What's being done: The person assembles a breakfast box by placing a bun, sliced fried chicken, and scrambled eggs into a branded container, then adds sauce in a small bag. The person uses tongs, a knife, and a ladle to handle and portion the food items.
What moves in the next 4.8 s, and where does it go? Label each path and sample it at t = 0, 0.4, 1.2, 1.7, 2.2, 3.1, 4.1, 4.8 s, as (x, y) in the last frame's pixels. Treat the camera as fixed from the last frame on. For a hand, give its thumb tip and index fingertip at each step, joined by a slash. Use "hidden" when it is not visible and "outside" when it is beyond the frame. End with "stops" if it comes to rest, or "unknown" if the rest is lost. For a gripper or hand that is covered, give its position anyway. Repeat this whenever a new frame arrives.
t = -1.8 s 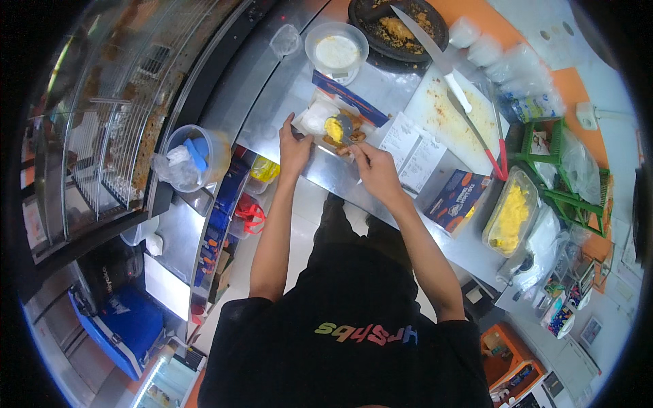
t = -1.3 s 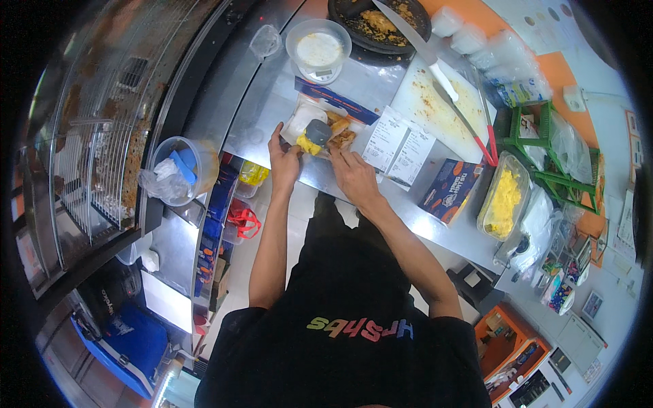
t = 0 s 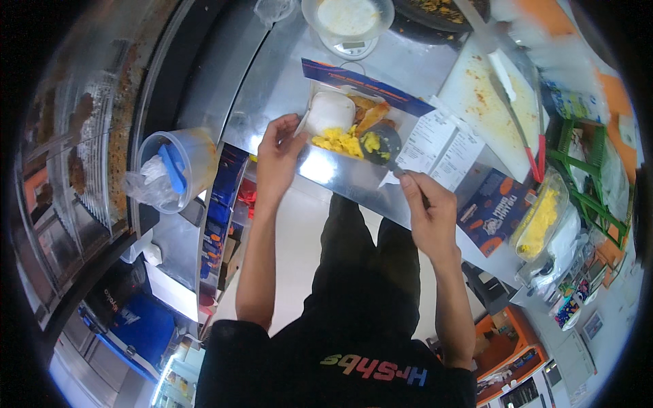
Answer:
black measuring scoop: (382, 147) (374, 146) (383, 154) (388, 156) (546, 236) (526, 246) hidden hidden
large knife with white handle: (488, 43) (488, 43) (488, 43) (488, 43) (488, 43) (488, 43) (480, 15) (402, 171)
branded meal box with chicken and eggs: (355, 120) (360, 138) (360, 147) (360, 145) (337, 136) (327, 121) (361, 140) (368, 148)
left hand: (306, 133)/(296, 117) (318, 168)/(303, 150) (316, 171)/(327, 165) (314, 173)/(326, 165) (294, 166)/(274, 148) (316, 130)/(296, 98) (311, 166)/(304, 156) (319, 173)/(312, 156)
right hand: (406, 180)/(403, 179) (396, 184)/(396, 173) (405, 196)/(406, 187) (410, 199)/(412, 192) (545, 287)/(533, 283) (546, 219)/(558, 212) (500, 58)/(516, 54) (502, 227)/(538, 213)

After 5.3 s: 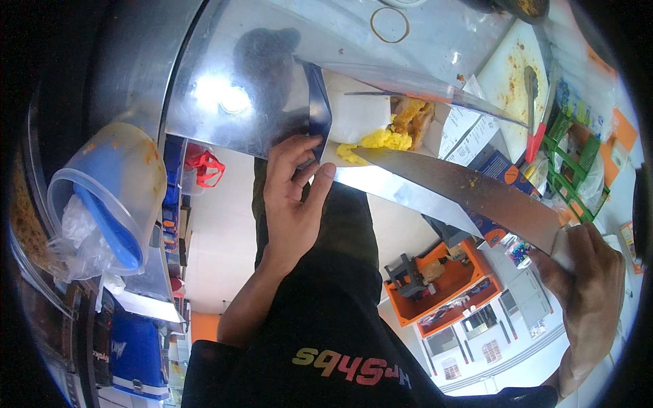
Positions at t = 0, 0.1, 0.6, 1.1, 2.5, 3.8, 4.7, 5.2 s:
large knife with white handle: (474, 196) (473, 194) (459, 195) (426, 216) (445, 231) (550, 232) hidden (561, 39)
left hand: (331, 169)/(318, 141) (330, 170)/(318, 141) (331, 170)/(319, 142) (327, 171)/(316, 141) (322, 160)/(305, 124) (266, 173)/(265, 142) (321, 238)/(314, 227) (274, 128)/(254, 106)
right hand: (533, 261)/(561, 253) (535, 262)/(560, 252) (521, 258)/(545, 255) (457, 292)/(491, 273) (482, 297)/(493, 262) (529, 291)/(540, 283) (521, 24)/(529, 16) (558, 136)/(562, 124)

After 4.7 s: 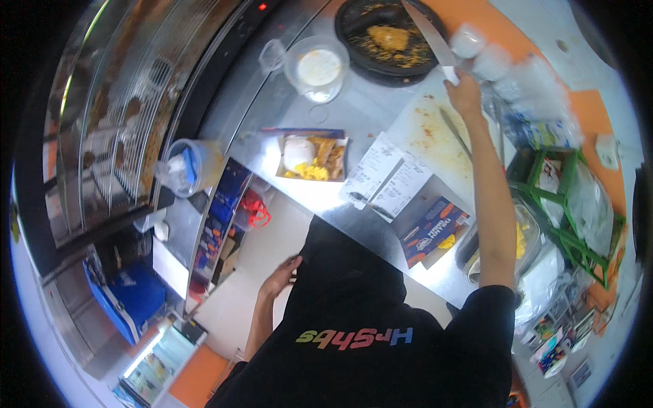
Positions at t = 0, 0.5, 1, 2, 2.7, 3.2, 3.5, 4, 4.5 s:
large knife with white handle: (434, 39) (444, 66) stops
green sauce packet: hidden hidden hidden hidden (361, 249) (307, 136) (320, 137) (320, 140) hidden
green sauce packet: hidden hidden hidden hidden (387, 271) (458, 244) (444, 239) (439, 234) (439, 234)
left hand: (296, 257)/(300, 256) (272, 167)/(269, 157) (270, 135)/(263, 126) (333, 253)/(328, 241) (337, 242)/(358, 214) (303, 144)/(307, 134) (306, 156)/(310, 142) (345, 277)/(348, 262) (354, 270)/(356, 248)
right hand: (446, 80)/(456, 69) (496, 160)/(503, 148) (563, 241)/(562, 234) (584, 232)/(590, 226) (390, 269)/(399, 260) (461, 254)/(465, 250) (436, 239)/(437, 227) (587, 229)/(590, 221) (580, 177)/(580, 180)

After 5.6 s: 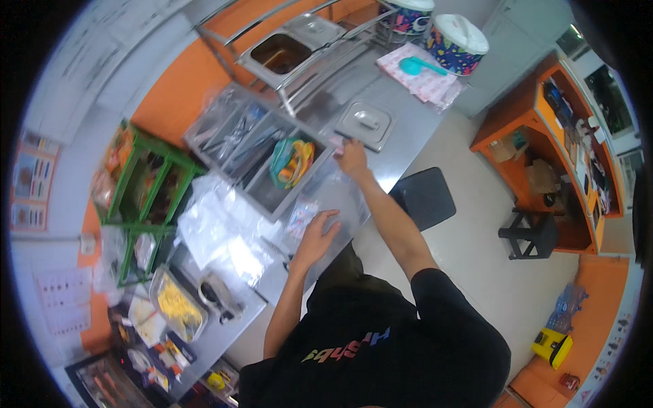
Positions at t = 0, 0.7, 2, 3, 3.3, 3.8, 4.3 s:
small clear zip bag: (338, 145) (340, 165) (364, 157) (351, 159) (352, 164) (359, 164) (355, 150)
left hand: (337, 230)/(334, 216) (339, 165)/(334, 166) (361, 152)/(358, 155) (355, 166)/(353, 165) (349, 164)/(349, 167) (358, 167)/(355, 168) (361, 152)/(345, 141)
right hand: (338, 155)/(338, 145) (345, 165)/(343, 162) (367, 158)/(364, 156) (354, 159)/(363, 160) (357, 166)/(361, 166) (359, 164)/(366, 168) (358, 149)/(365, 154)

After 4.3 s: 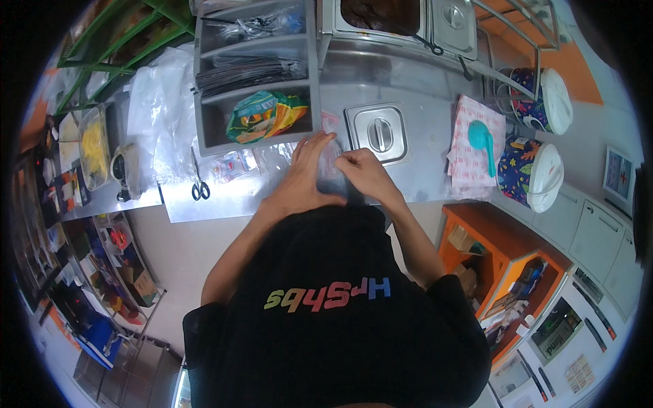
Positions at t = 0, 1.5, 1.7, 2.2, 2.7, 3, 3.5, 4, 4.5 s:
small clear zip bag: (332, 161) (300, 202) (297, 197) (259, 157) (267, 65) (303, 14) (297, 21) (296, 18) (327, 12)
black sauce ladle: (423, 43) (376, 17) (374, 8) (372, 15) (397, 14) (403, 10) (420, 41) (435, 29) (413, 9)
left hand: (334, 172)/(331, 149) (298, 198)/(298, 174) (291, 194)/(295, 168) (250, 163)/(252, 130) (274, 68)/(266, 45) (323, 18)/outside (315, 28)/outside (313, 29)/outside (348, 23)/outside
right hand: (337, 163)/(340, 168) (403, 28)/(411, 29) (398, 19)/(400, 17) (412, 31)/(407, 27) (424, 43)/(423, 36) (430, 40)/(428, 34) (441, 72)/(440, 64) (459, 64)/(456, 56) (442, 44)/(439, 37)

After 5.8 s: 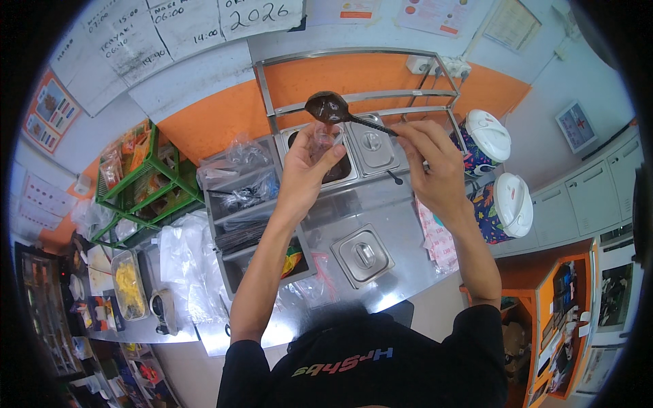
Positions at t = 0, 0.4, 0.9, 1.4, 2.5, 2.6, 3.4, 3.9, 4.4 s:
small clear zip bag: (325, 146) (323, 146) (320, 141) (323, 144) (287, 239) (294, 236) (279, 296) (213, 274) (213, 274)
small clear zip bag: hidden hidden hidden hidden hidden hidden hidden (304, 288) (304, 306)
black sauce ladle: (344, 114) (341, 116) (346, 109) (345, 116) (334, 183) stops
left hand: (343, 145)/(331, 121) (340, 145)/(325, 120) (339, 144)/(325, 119) (342, 148)/(328, 124) (264, 227)/(289, 203) (271, 226)/(292, 204) (267, 290)/(279, 288) (196, 278)/(181, 281) (303, 310)/(300, 307)
right hand: (403, 142)/(399, 128) (405, 143)/(399, 127) (412, 137)/(404, 123) (407, 140)/(401, 125) (327, 186)/(326, 174) (312, 211)/(308, 198) (280, 285)/(277, 280) (306, 296)/(306, 283) (305, 306)/(306, 301)

